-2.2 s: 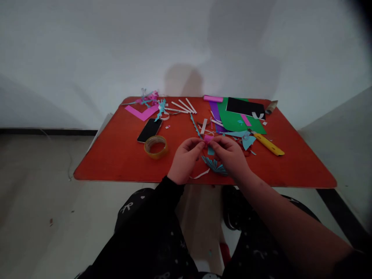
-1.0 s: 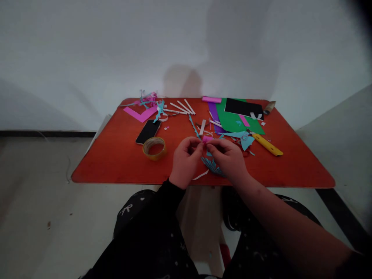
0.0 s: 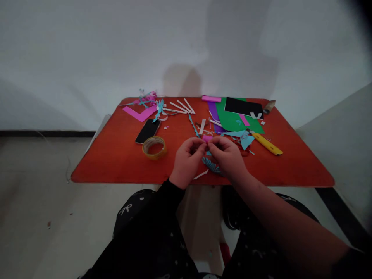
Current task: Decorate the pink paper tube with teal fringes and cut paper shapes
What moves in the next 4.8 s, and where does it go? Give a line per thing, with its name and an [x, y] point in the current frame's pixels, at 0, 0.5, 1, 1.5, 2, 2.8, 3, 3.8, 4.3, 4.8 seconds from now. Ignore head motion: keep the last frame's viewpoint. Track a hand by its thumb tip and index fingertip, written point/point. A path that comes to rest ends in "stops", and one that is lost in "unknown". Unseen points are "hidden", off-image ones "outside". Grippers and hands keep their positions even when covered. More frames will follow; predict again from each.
left hand: [207, 145]/[205, 145] [207, 145]/[206, 145] [207, 147]/[206, 138] [206, 147]/[207, 148] [206, 145]/[206, 148] [208, 147]/[207, 148] [208, 148]/[208, 149] [206, 146]/[206, 149] [207, 147]/[205, 145] [206, 145]/[207, 136]
right hand: [207, 144]/[209, 147] [207, 147]/[210, 148] [208, 148]/[210, 150] [208, 147]/[211, 150] [207, 148]/[209, 151] [210, 147]/[209, 148] [209, 147]/[210, 148] [206, 147]/[207, 145] [215, 137]/[218, 139] [218, 133]/[219, 135]

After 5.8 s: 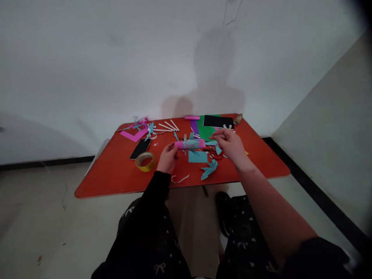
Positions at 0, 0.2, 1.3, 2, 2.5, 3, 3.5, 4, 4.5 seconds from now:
pink paper tube with teal fringes: [190, 144] [187, 144] [196, 153] [192, 154] [184, 148] [191, 155] [184, 153] [190, 155] [189, 156]
teal pleated paper butterfly: [209, 169] [209, 169] [209, 169] [209, 169] [218, 147] [232, 113] [219, 116] [220, 106] [217, 105]
left hand: [179, 147]/[176, 144] [178, 148]/[174, 147] [185, 155]/[181, 154] [181, 155]/[176, 153] [175, 155]/[171, 152] [182, 161]/[180, 158] [176, 160]/[174, 158] [181, 162]/[180, 159] [181, 163]/[179, 160]
right hand: [214, 137]/[213, 135] [207, 139]/[206, 141] [208, 143]/[206, 132] [221, 165]/[214, 163] unknown

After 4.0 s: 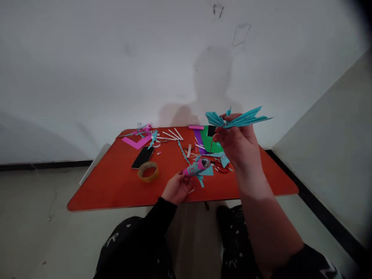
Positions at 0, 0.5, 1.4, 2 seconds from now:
pink paper tube with teal fringes: [196, 167] [196, 168] [193, 162] [190, 162]
teal pleated paper butterfly: [234, 121] [232, 120] [203, 141] [198, 150]
right hand: [233, 125]/[224, 113] [231, 130]/[227, 119] [203, 149]/[202, 143] [201, 163]/[195, 150]

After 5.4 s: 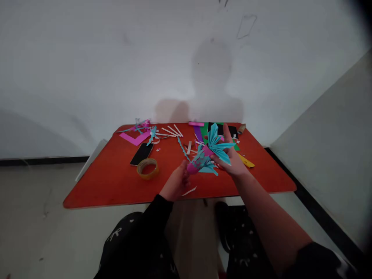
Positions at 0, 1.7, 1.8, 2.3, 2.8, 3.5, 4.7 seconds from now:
teal pleated paper butterfly: [219, 145] hidden [213, 140] [207, 142] [199, 144] stops
left hand: [186, 159]/[186, 172] [197, 162]/[191, 171] [198, 164]/[192, 171] [196, 163]/[188, 157] [200, 149]/[195, 143] [199, 149]/[195, 146] [198, 149]/[198, 147]

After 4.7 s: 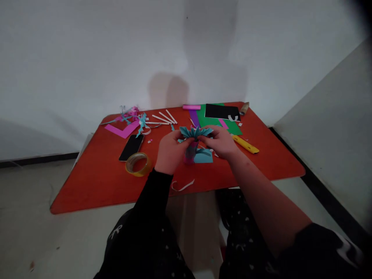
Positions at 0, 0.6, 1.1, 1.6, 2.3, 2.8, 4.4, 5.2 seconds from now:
pink paper tube with teal fringes: [191, 151] [190, 151] [194, 156] [197, 153] [195, 153] [196, 143] [187, 136] [187, 133]
teal pleated paper butterfly: [195, 133] [194, 133] [195, 135] [197, 133] [197, 132] [211, 124] stops
left hand: [192, 140]/[192, 137] [190, 138]/[191, 138] [193, 147]/[200, 138] [193, 147]/[197, 125] [189, 148]/[189, 124] [190, 165]/[189, 156] [165, 143]/[162, 148] [157, 140]/[157, 145]
right hand: [198, 137]/[199, 138] [197, 140]/[195, 132] [198, 145]/[191, 133] [196, 143]/[195, 140] [194, 143]/[195, 141] [206, 129]/[209, 130] [201, 129]/[202, 122] [201, 136]/[204, 126]

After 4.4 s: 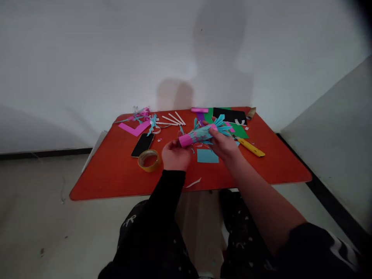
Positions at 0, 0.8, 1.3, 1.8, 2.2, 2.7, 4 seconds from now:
pink paper tube with teal fringes: [197, 136] [197, 133] [198, 131] [202, 132] [205, 133] [208, 137] [210, 151]
teal pleated paper butterfly: [220, 126] [221, 126] [223, 126] [224, 126] [225, 126] [224, 128] [218, 135]
left hand: [175, 141]/[173, 146] [169, 137]/[168, 143] [169, 135]/[169, 141] [174, 136]/[173, 138] [177, 141]/[176, 144] [186, 146]/[186, 149] [203, 158]/[203, 160]

